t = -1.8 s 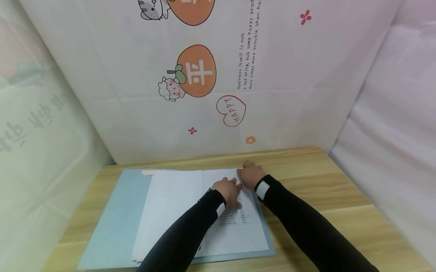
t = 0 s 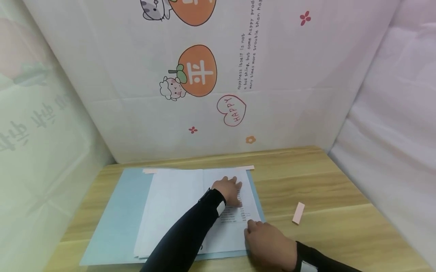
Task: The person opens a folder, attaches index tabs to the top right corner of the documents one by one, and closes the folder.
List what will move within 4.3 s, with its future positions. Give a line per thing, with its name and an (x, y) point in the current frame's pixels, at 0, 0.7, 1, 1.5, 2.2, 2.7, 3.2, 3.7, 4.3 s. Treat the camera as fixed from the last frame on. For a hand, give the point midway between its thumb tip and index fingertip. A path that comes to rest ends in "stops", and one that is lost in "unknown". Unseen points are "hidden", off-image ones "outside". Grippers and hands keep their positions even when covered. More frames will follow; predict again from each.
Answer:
light blue folder: (185, 215) (188, 217) (191, 215) (189, 211) stops
stack of printed white documents: (204, 211) (204, 211) (204, 211) (204, 211) (210, 207) (209, 204) (209, 203) (212, 202) (222, 203)
left hand: (246, 194) (231, 251) (166, 232) unknown
right hand: (254, 246) (257, 241) (260, 240) (258, 239) (188, 242) (199, 245) (203, 237) (209, 235) (223, 235)

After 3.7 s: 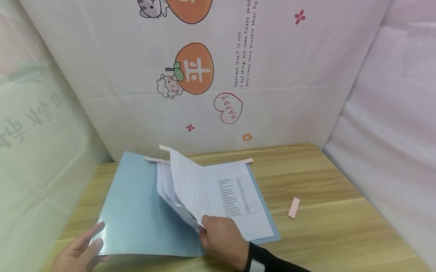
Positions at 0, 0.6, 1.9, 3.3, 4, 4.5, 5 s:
light blue folder: (189, 206) (189, 207) (189, 207) (189, 207) (197, 207) (208, 204) (222, 199)
stack of printed white documents: (209, 198) (220, 199) (228, 205) stops
left hand: (109, 231) (109, 231) (107, 231) (109, 217) (170, 206) (201, 214) (212, 221)
right hand: (207, 231) (221, 230) (254, 202) (246, 234) (264, 236) stops

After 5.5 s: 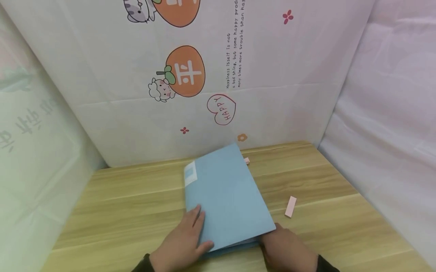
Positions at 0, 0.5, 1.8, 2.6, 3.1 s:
left hand: (212, 227) (213, 229) (207, 197) (207, 196) unknown
right hand: (263, 241) (269, 262) (227, 247) (205, 252) unknown

